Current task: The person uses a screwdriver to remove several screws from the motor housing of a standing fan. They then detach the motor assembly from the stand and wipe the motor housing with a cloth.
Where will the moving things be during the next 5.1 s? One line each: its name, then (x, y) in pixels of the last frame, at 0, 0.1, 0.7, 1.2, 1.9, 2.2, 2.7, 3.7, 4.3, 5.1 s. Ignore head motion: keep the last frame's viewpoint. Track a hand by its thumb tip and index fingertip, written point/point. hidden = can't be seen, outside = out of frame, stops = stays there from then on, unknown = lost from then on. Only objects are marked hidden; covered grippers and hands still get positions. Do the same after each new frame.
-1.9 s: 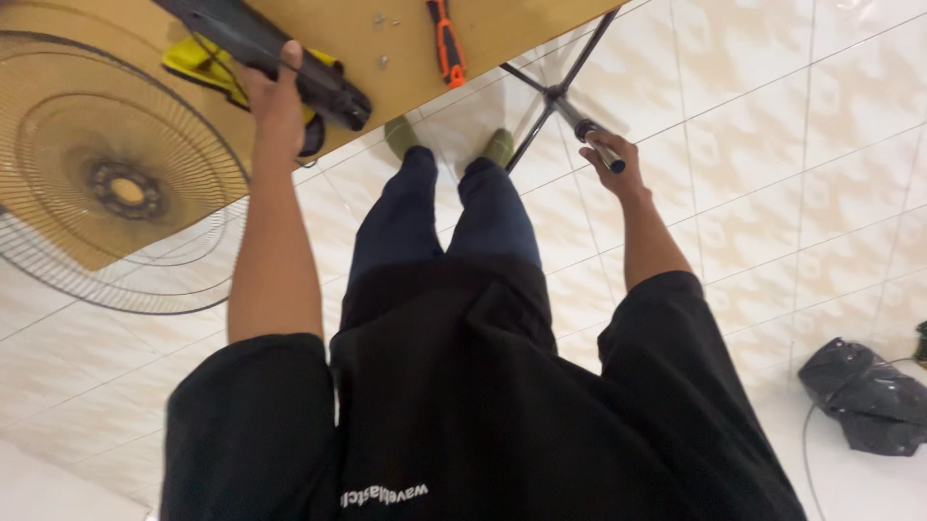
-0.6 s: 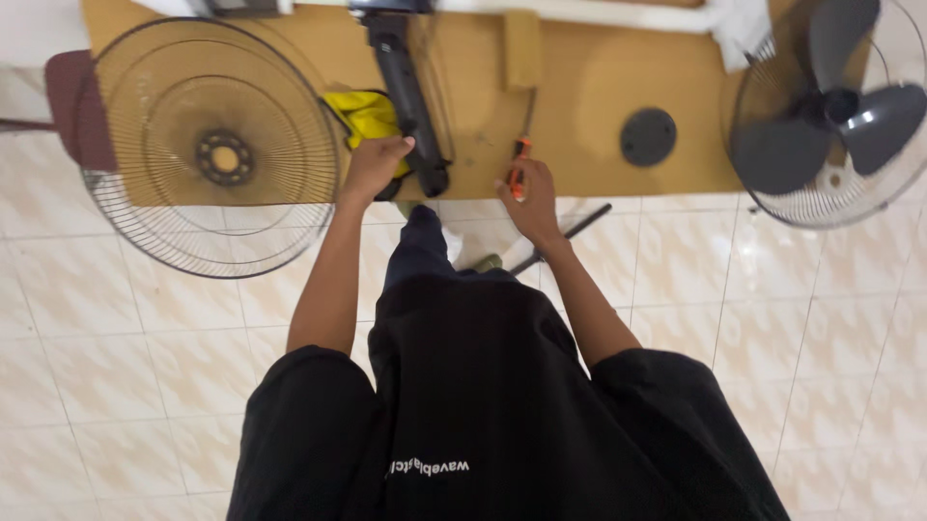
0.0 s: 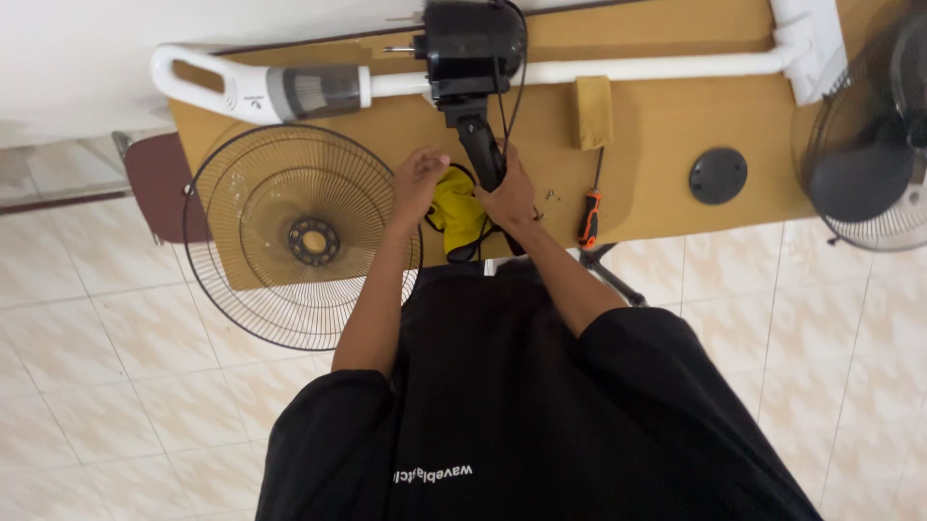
black fan motor assembly with neck: (469, 90) (471, 90) (508, 93) (563, 118) (582, 187) (559, 214) (555, 258) (695, 354) (699, 386) (621, 376)
tan rectangular sponge: (591, 111) (591, 111) (591, 111) (599, 109) (784, 152) (738, 211) (701, 286) (833, 405) (896, 461) (781, 452)
left hand: (449, 154)/(442, 142) (454, 148)/(438, 130) (536, 141)/(513, 112) (579, 172)/(524, 112) (581, 248)/(513, 188) (551, 272)/(491, 207) (541, 307)/(487, 241) (653, 382)/(651, 332) (663, 417)/(651, 359) (589, 405)/(570, 354)
right hand: (472, 180)/(499, 127) (482, 183)/(503, 133) (546, 201)/(536, 165) (579, 121)/(607, 61) (726, 193)/(782, 156) (710, 232)/(764, 203) (698, 288)/(691, 309) (833, 407)/(872, 418) (845, 442)/(926, 477) (739, 430)/(794, 450)

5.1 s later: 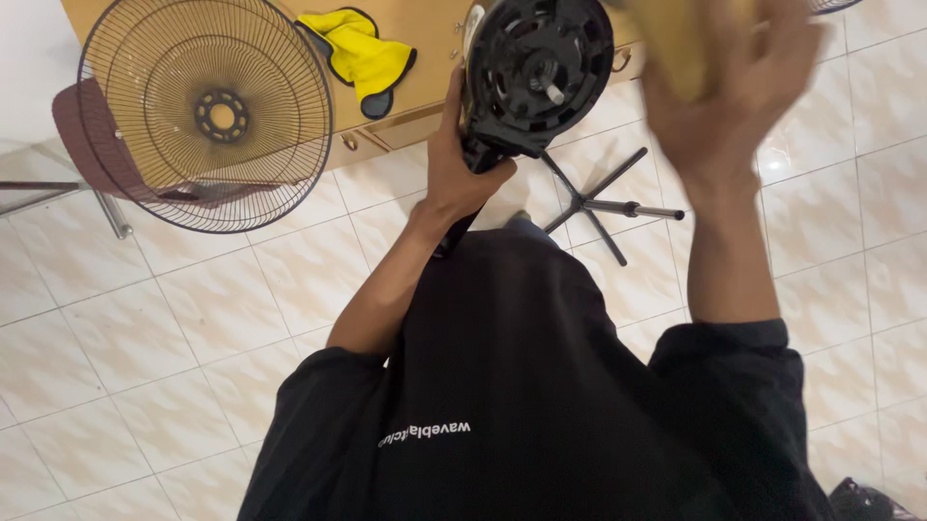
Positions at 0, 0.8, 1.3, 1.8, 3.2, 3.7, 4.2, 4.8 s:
black fan motor assembly with neck: (524, 90) (496, 69) (432, 58) (412, 88) (574, 86) (565, 67) (548, 67) (529, 49)
tan rectangular sponge: (688, 36) (433, 119) (423, 117) (522, 71) hidden (627, 139) (679, 75) (596, 87)
left hand: (508, 157)/(456, 61) (473, 149)/(422, 60) (435, 127)/(384, 53) (428, 140)/(397, 86) (574, 138)/(546, 47) (565, 136)/(531, 52) (552, 130)/(509, 46) (553, 115)/(492, 36)
right hand: (651, 69)/outside (453, 146)/(421, 125) (444, 148)/(426, 101) (505, 109)/(521, 51) unknown

